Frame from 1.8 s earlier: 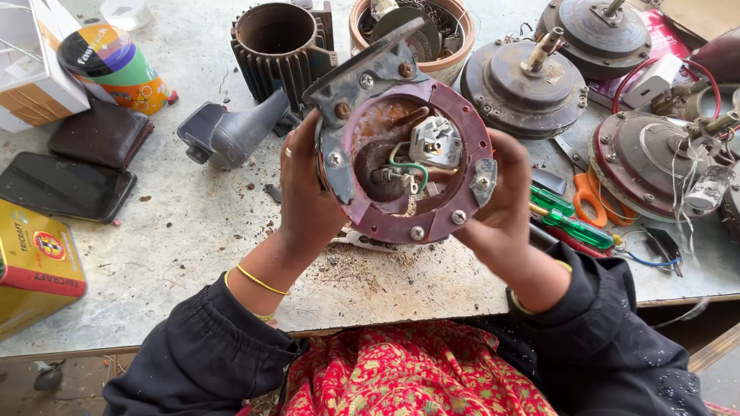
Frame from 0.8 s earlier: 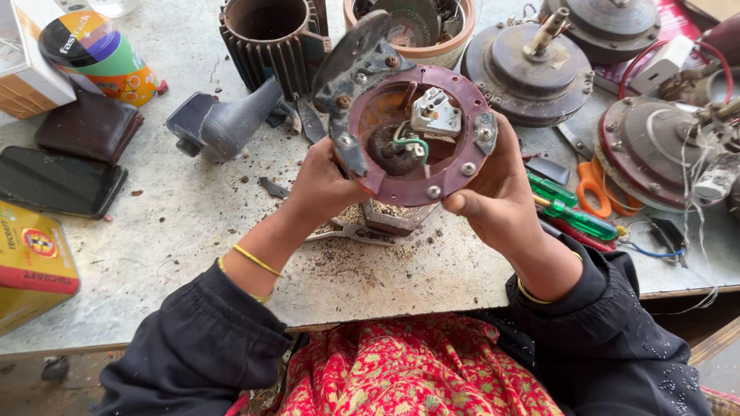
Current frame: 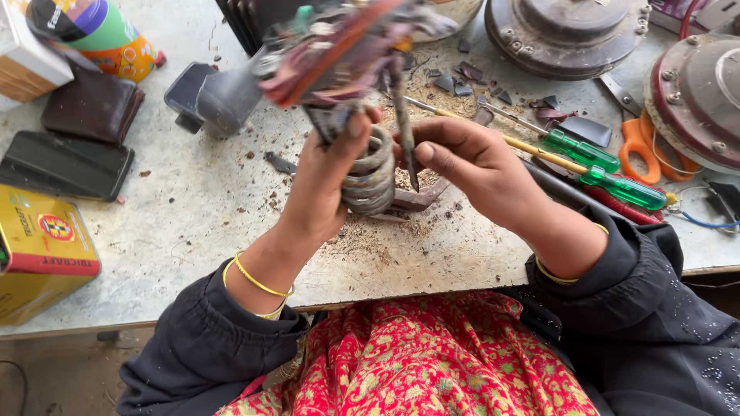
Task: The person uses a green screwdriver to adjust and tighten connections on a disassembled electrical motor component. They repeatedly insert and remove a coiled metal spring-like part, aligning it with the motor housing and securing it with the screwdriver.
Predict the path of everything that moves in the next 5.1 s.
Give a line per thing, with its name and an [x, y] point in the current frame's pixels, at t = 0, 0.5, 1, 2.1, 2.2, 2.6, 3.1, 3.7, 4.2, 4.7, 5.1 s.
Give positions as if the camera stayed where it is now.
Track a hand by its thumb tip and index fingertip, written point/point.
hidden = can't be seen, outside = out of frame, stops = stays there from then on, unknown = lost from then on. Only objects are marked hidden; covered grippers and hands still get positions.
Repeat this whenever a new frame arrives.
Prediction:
coiled heating element assembly with maroon housing: [347, 92] [366, 94] [372, 94] [383, 102] [384, 101] [377, 106] [406, 112] [396, 132] [377, 149] [399, 138] [393, 132]
metal claw hammer: [555, 187] [555, 187] [555, 187] [555, 187] [555, 187] [555, 187] [555, 187] [555, 187] [521, 169] [524, 173] [544, 140]
left hand: [352, 126]/[374, 121] [392, 158]/[383, 126] [403, 173]/[392, 136] [415, 186]/[405, 145] [410, 188]/[401, 148] [394, 207]/[397, 130] [401, 197]/[382, 116] [356, 164]/[343, 96] [334, 191]/[330, 91] [354, 182]/[352, 129] [342, 182]/[349, 131]
right hand: [421, 152]/[396, 136] [421, 153]/[417, 146] [428, 152]/[413, 140] [432, 121]/[441, 131] [431, 124]/[443, 137] [425, 148]/[413, 144] [424, 177]/[425, 153] [546, 159]/[549, 147] [556, 203]/[569, 179] [552, 203]/[556, 163] [555, 200]/[557, 154]

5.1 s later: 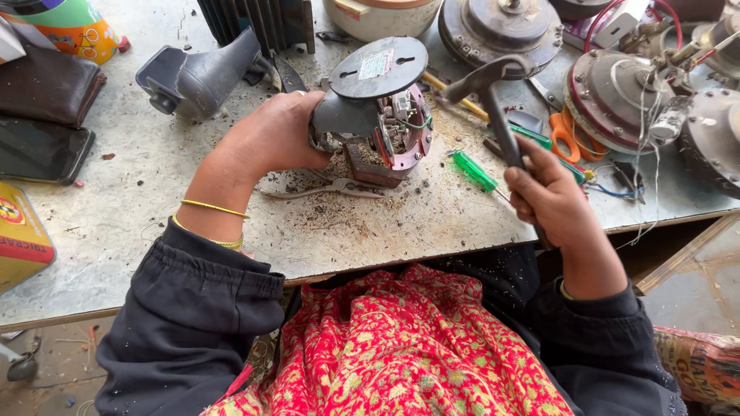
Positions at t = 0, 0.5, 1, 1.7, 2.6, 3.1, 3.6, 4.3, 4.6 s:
coiled heating element assembly with maroon housing: [372, 113] [368, 107] [376, 111] [336, 27] [386, 127] [344, 80] [367, 84] [392, 69] [425, 70]
metal claw hammer: [499, 121] [484, 124] [659, 192] [477, 140] [532, 165] stops
left hand: [324, 159]/[331, 112] [320, 157]/[324, 112] [329, 147]/[327, 96] [349, 118]/[352, 75] [381, 177]/[366, 72] [304, 104]/[356, 78] [392, 131]/[392, 121] [383, 121]/[342, 59] [412, 169]/[389, 76]
right hand: [510, 175]/[509, 138] [585, 157]/[595, 141] [676, 180]/[653, 200] [495, 169]/[493, 140] [418, 163]/[421, 114] [398, 171]/[390, 116] [409, 141]/[412, 132] [435, 129]/[425, 136] [442, 108]/[424, 109]

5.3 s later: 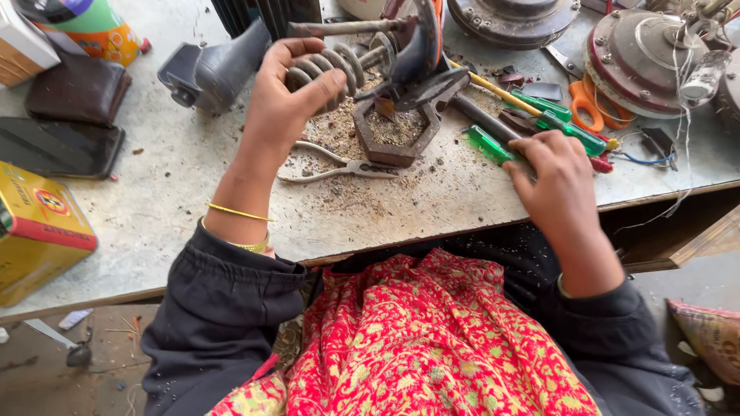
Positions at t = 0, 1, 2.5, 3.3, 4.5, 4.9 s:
coiled heating element assembly with maroon housing: [387, 60] [365, 79] [403, 81] [425, 61] [370, 85] [364, 97]
metal claw hammer: [491, 125] [515, 101] [499, 124] [474, 103] [653, 130] [476, 117]
left hand: [338, 78]/[320, 47] [276, 20]/[277, 22] [389, 74]/outside [407, 83]/outside [293, 56]/[275, 18] [301, 66]/[282, 35]
right hand: [506, 165]/[516, 141] [515, 165]/[519, 125] [506, 195]/[531, 141] [499, 182]/[506, 140] [614, 206]/[643, 168] [486, 192]/[499, 134]

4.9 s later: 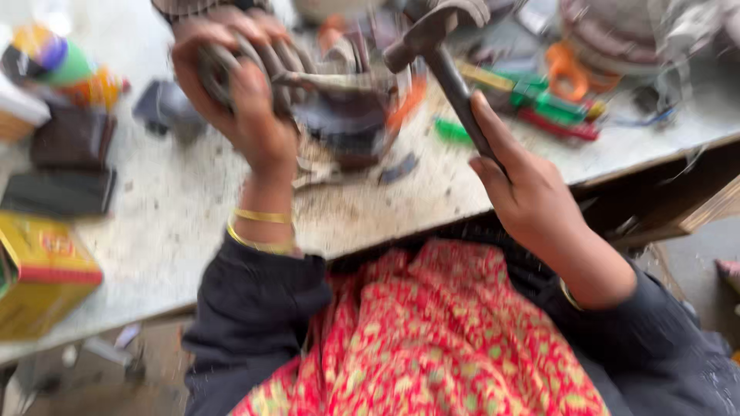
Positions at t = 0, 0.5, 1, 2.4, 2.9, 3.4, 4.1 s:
coiled heating element assembly with maroon housing: [318, 87] [320, 89] [324, 99] [306, 78] [304, 68] [302, 67] [296, 68]
metal claw hammer: [457, 92] [447, 100] [439, 78] [442, 38] stops
left hand: [244, 63]/[221, 34] [161, 88]/[217, 44] [198, 102]/[243, 64] [115, 69]/[207, 46] [120, 66]/[204, 47] [131, 63]/[213, 43] [137, 49]/[212, 39]
right hand: [474, 172]/[479, 108] [475, 177]/[477, 119] [478, 170]/[473, 108] [387, 111]/[382, 96] [378, 99]/[373, 84] [389, 94]/[378, 80] [397, 109]/[380, 94]

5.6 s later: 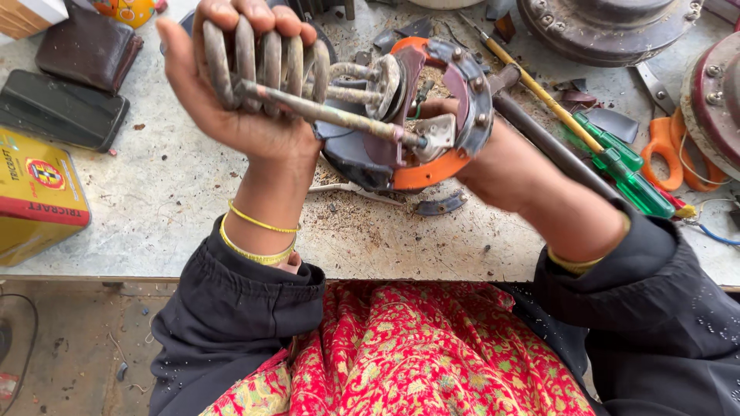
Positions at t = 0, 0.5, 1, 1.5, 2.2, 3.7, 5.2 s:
coiled heating element assembly with maroon housing: [364, 102] [362, 102] [373, 95] [351, 59] [326, 70] [362, 113] [384, 137]
left hand: [151, 35]/[237, 32] [138, 38]/[226, 37] [166, 21]/[241, 18] outside/[252, 28] outside [155, 90]/[254, 52] [220, 232]/[318, 154]
right hand: [418, 157]/[406, 119] [413, 179]/[411, 118] [419, 159]/[415, 93] [484, 94]/[470, 73] [489, 114]/[475, 95] [437, 198]/[436, 129] [443, 177]/[432, 137]

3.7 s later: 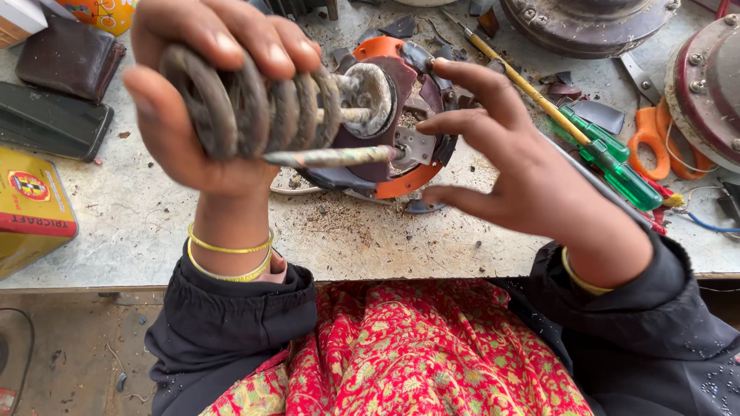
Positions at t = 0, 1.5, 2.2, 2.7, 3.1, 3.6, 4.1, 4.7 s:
coiled heating element assembly with maroon housing: [341, 113] [366, 137] [351, 116] [344, 145] [320, 152] [295, 145] [298, 115] [321, 113]
green screwdriver with steel shaft: [590, 131] [590, 131] [590, 131] [587, 114] [595, 120] outside [468, 63] [439, 66]
left hand: [120, 96]/[226, 53] [187, 242]/[295, 157] [146, 129]/[250, 102] [197, 172]/[284, 123] [153, 156]/[260, 104] [117, 151]/[235, 101] [113, 128]/[237, 97] [125, 128]/[241, 99]
right hand: [425, 197]/[420, 127] [431, 175]/[418, 135] [423, 166]/[410, 128] [596, 126]/[610, 118] [608, 121]/[629, 112] outside [485, 79]/outside [437, 109]/[465, 19]

